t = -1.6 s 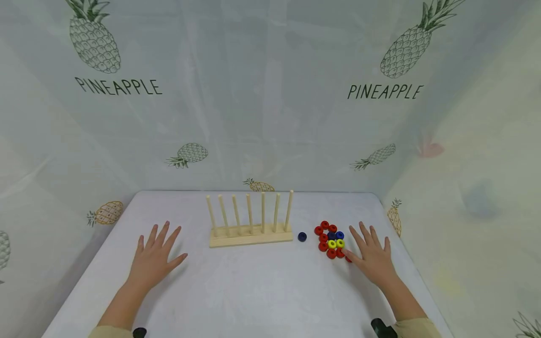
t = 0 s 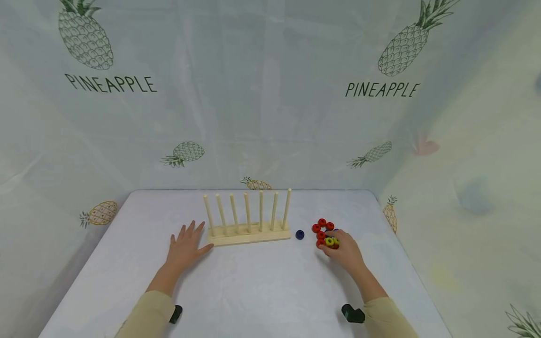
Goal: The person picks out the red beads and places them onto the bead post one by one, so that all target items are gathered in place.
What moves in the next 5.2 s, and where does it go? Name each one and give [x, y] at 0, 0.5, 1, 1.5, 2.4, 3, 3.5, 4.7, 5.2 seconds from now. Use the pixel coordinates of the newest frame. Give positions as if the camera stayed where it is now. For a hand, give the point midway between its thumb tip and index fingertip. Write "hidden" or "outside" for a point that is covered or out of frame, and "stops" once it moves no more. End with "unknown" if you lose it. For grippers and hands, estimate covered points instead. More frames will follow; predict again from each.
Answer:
red bead: [320, 243] [320, 243] [320, 243] [320, 243] [316, 235] [305, 229] [296, 223] [270, 207] [261, 198]
right hand: [326, 243] [321, 247] [322, 247] [321, 247] [316, 239] [305, 232] [295, 227] [269, 212] [259, 204]

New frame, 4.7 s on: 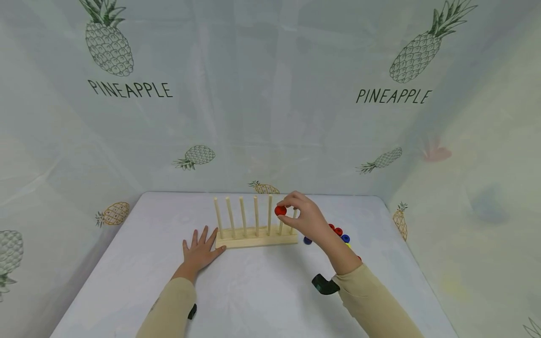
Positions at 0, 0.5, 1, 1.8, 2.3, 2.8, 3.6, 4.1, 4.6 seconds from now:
red bead: [281, 210] [272, 201] [262, 196] [256, 195] [255, 194] [254, 194] [254, 196] [254, 198] [260, 232]
right hand: [279, 215] [270, 207] [260, 200] [254, 199] [253, 198] [252, 198] [252, 201] stops

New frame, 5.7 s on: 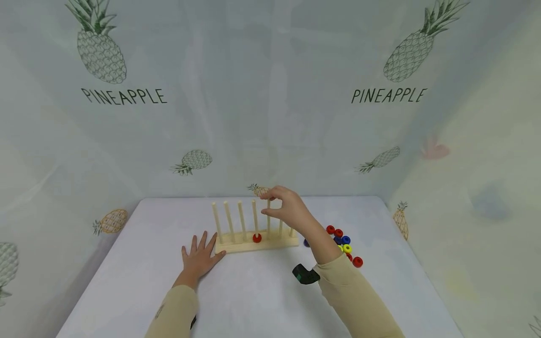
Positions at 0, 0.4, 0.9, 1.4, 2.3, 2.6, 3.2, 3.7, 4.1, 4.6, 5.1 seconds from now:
right hand: [261, 207] [271, 213] [292, 224] [307, 235] [334, 247] [339, 249] [342, 254] [342, 258] stops

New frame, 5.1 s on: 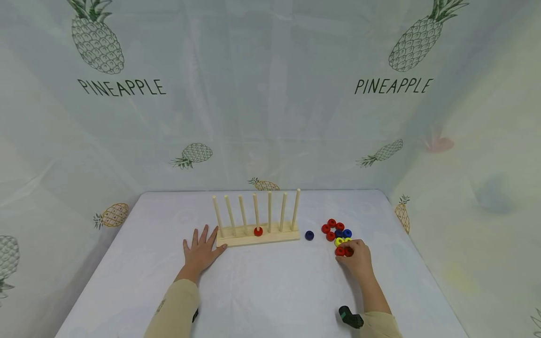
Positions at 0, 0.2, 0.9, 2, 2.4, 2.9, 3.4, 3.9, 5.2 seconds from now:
red bead: [340, 252] [340, 251] [338, 243] [312, 231] [299, 230] [286, 225] [277, 217] [270, 207] [257, 193]
right hand: [343, 256] [342, 255] [339, 247] [311, 235] [297, 234] [284, 228] [275, 220] [267, 209] [257, 196]

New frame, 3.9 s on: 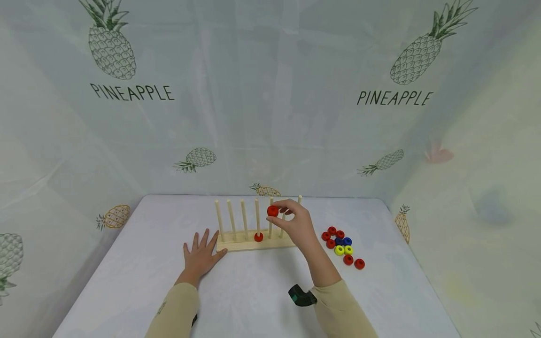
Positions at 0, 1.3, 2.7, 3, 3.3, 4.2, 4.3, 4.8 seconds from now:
red bead: [273, 211] [260, 198] stops
right hand: [270, 214] [260, 201] stops

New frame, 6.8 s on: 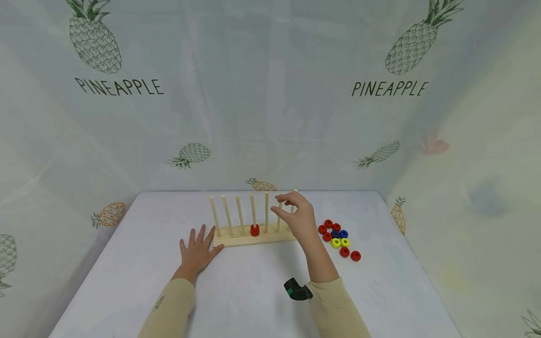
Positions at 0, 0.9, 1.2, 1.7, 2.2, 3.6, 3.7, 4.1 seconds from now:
right hand: [274, 205] [303, 222] [312, 228] [329, 239] [344, 247] [360, 258] stops

